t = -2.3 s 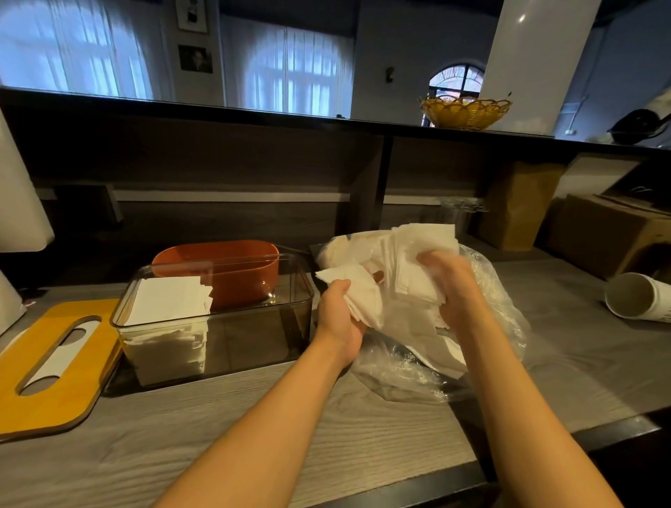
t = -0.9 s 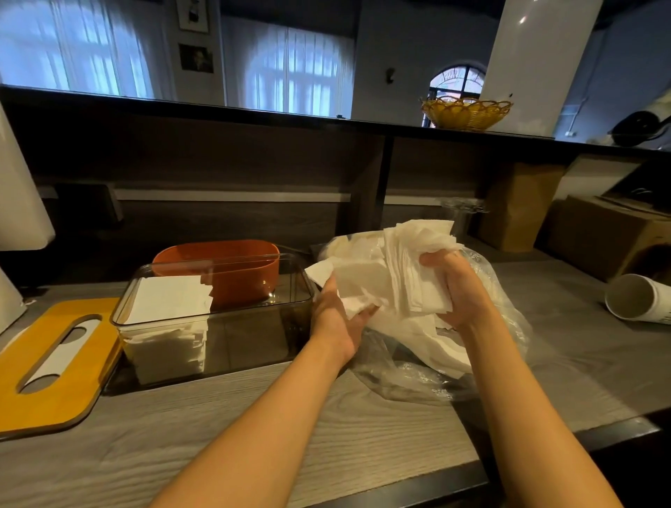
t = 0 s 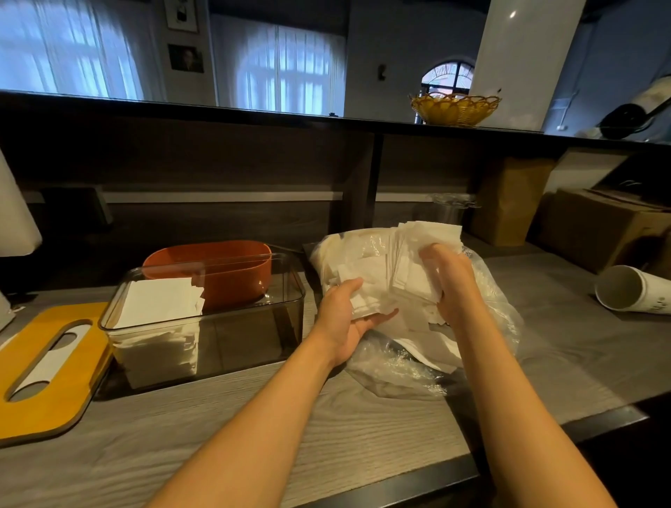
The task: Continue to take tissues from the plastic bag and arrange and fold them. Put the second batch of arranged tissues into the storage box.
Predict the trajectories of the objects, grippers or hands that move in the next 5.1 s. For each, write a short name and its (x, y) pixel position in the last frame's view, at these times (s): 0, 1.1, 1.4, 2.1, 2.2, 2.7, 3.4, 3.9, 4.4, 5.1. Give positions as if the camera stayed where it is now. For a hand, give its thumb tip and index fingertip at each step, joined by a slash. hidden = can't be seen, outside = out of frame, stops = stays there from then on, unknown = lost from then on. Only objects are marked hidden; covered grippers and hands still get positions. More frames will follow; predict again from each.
stack of white tissues: (398, 272) (382, 298) (382, 278) (372, 272) (370, 275) (366, 286) (377, 285) (315, 357) (227, 374) (229, 385)
left hand: (365, 283)/(372, 275) (343, 267)/(376, 276) (346, 274)/(363, 272) (327, 260)/(360, 256) (333, 261)/(360, 257) (375, 290)/(382, 277) (370, 284)/(352, 267) (301, 356)/(287, 312) (214, 379)/(202, 340) (182, 342)/(192, 343)
right hand: (421, 251)/(418, 244) (381, 295)/(377, 285) (397, 262)/(391, 255) (380, 260)/(376, 257) (377, 263)/(374, 259) (371, 259)/(365, 258) (396, 275)/(395, 250) (338, 364)/(335, 318) (232, 376)/(258, 329) (249, 333)/(245, 347)

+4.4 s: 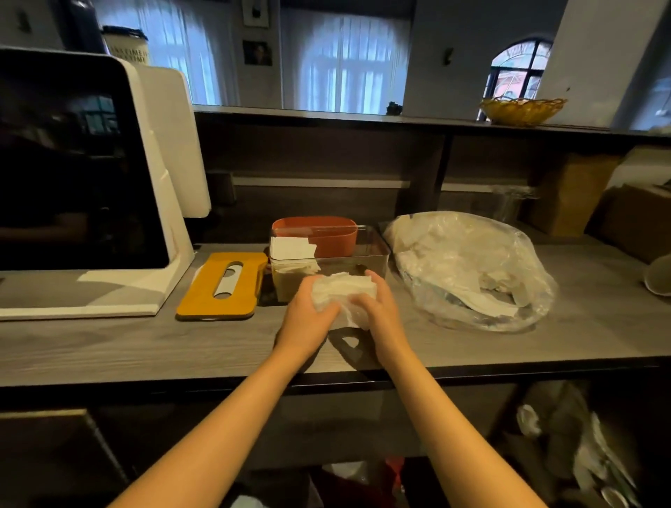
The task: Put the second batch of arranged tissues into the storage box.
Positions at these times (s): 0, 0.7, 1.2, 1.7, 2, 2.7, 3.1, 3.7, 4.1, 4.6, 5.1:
stack of white tissues: (343, 294) (342, 302) (344, 304) (345, 311) (359, 308) (349, 305) (349, 309) (325, 291) (315, 294) (342, 293) (318, 288)
left hand: (337, 296)/(328, 272) (318, 272)/(320, 275) (312, 272)/(318, 272) (320, 277)/(329, 286) (345, 282)/(350, 286) (328, 277)/(325, 272) (319, 279)/(325, 273) (287, 235)/(299, 267) (297, 241)/(300, 279) (348, 285)/(346, 282) (316, 272)/(305, 270)
right hand: (348, 295)/(361, 270) (357, 271)/(351, 282) (366, 279)/(363, 277) (359, 281)/(349, 289) (396, 277)/(381, 286) (369, 281)/(366, 277) (376, 284)/(372, 280) (332, 283)/(342, 256) (321, 291)/(332, 265) (354, 259)/(344, 267) (327, 300)/(320, 295)

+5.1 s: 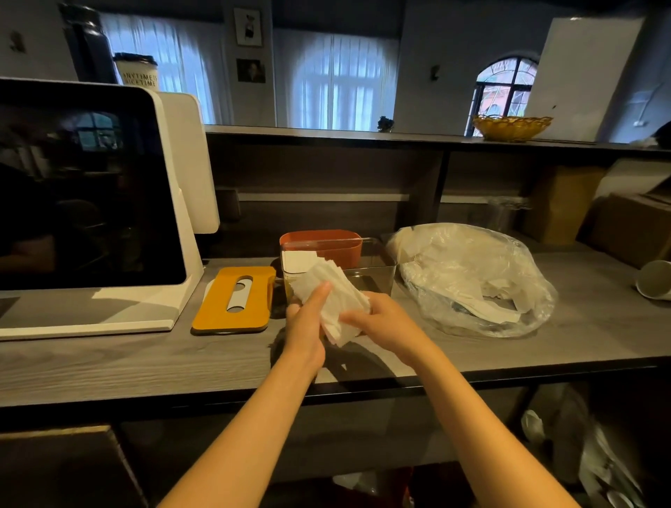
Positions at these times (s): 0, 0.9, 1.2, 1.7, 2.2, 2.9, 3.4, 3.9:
stack of white tissues: (331, 300) (348, 314) (349, 317) (348, 320) (343, 320) (344, 324) (345, 325) (350, 335)
left hand: (329, 285)/(317, 283) (318, 288)/(321, 283) (322, 289)/(321, 282) (326, 287)/(326, 283) (317, 291)/(319, 285) (319, 296)/(323, 290) (324, 292)/(327, 292) (358, 324)/(356, 304)
right hand: (341, 311)/(334, 307) (370, 293)/(365, 292) (368, 288)/(358, 289) (360, 290)/(354, 288) (356, 293)/(352, 284) (355, 294)/(364, 281) (345, 295)/(346, 293) (382, 289)/(368, 311)

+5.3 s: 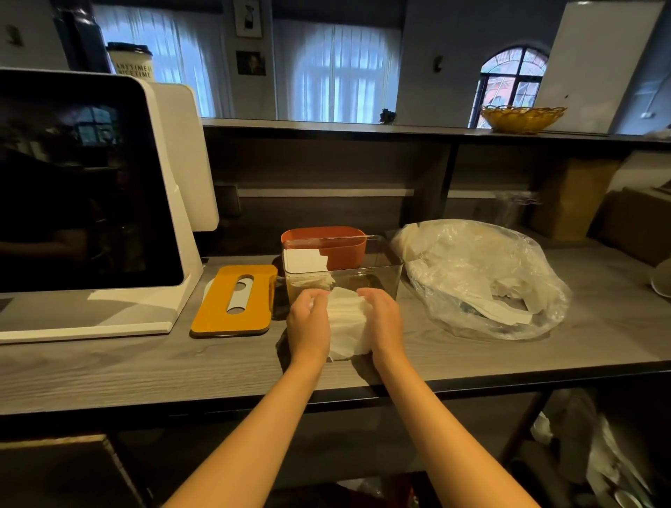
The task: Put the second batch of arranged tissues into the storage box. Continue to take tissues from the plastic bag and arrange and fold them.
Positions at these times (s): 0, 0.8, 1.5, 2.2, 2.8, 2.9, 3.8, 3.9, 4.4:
stack of white tissues: (347, 323) (344, 276) (347, 250) (355, 250) (347, 283) (344, 284) (351, 281) stops
left hand: (319, 292)/(328, 293) (323, 228)/(329, 262) (341, 228)/(339, 236) (321, 222)/(310, 237) (318, 220)/(308, 236) (318, 220)/(308, 236) (380, 172)/(397, 182) (413, 183)/(432, 192) (479, 266)/(481, 266)
right hand: (364, 295)/(354, 293) (356, 270)/(349, 251) (353, 218)/(353, 233) (356, 243)/(363, 240) (337, 245)/(351, 253) (338, 241)/(353, 257) (438, 179)/(412, 188) (471, 186)/(441, 196) (514, 259)/(491, 291)

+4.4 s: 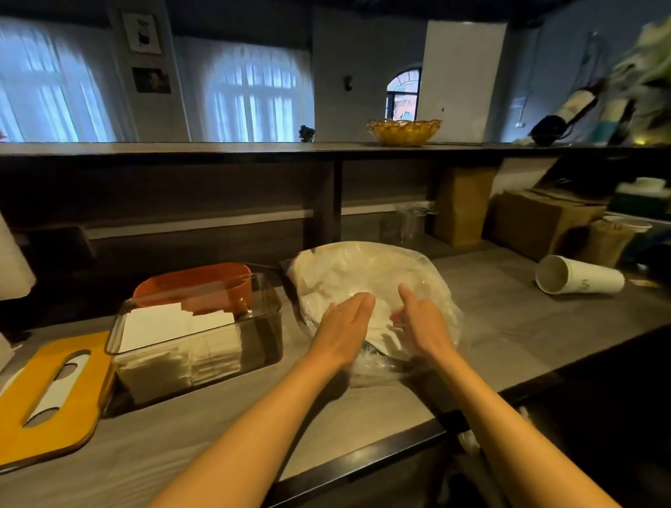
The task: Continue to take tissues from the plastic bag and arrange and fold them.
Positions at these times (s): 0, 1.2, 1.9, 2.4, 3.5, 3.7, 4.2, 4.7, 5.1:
bunch of white tissues: hidden hidden (363, 307) (375, 277) (313, 294) (314, 293) (337, 276) (332, 300) (322, 286)
left hand: (368, 297)/(375, 295) (305, 285)/(319, 293) (325, 291)/(344, 302) (316, 288)/(328, 288) (302, 284)/(319, 280) (303, 286)/(318, 283) (309, 283)/(328, 280) (310, 283)/(335, 279) (315, 284)/(329, 279)
right hand: (405, 283)/(389, 320) (356, 290)/(357, 305) (346, 269)/(365, 282) (371, 252)/(374, 256) (334, 279)/(332, 282) (336, 293)/(335, 285) (355, 221)/(347, 219) (329, 268)/(321, 252) (325, 274)/(332, 261)

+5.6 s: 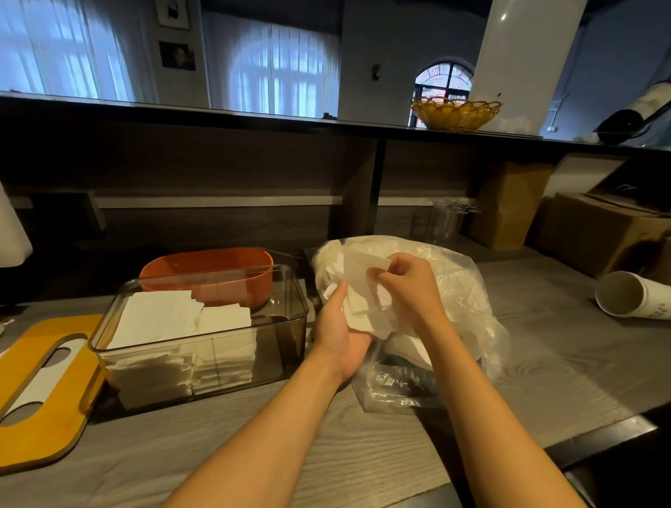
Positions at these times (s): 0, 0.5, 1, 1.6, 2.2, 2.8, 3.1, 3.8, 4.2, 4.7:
bunch of white tissues: (362, 291) (361, 290) (352, 292) (363, 298) (359, 296) (347, 294) (349, 289) (380, 283) (368, 298) (369, 303)
left hand: (345, 280)/(371, 273) (342, 276)/(373, 270) (325, 274)/(366, 271) (356, 279)/(378, 273) (333, 275)/(357, 270) (357, 297)/(360, 278) (348, 288)/(352, 279) (328, 274)/(366, 270) (356, 276)/(382, 273) (365, 288)/(376, 279)
right hand: (370, 270)/(375, 275) (367, 268)/(378, 255) (342, 279)/(351, 274) (372, 273)/(362, 282) (377, 285)/(368, 281) (368, 287)/(354, 279) (368, 293)/(373, 272) (398, 255)/(411, 219) (377, 285)/(360, 258) (372, 278)/(363, 246)

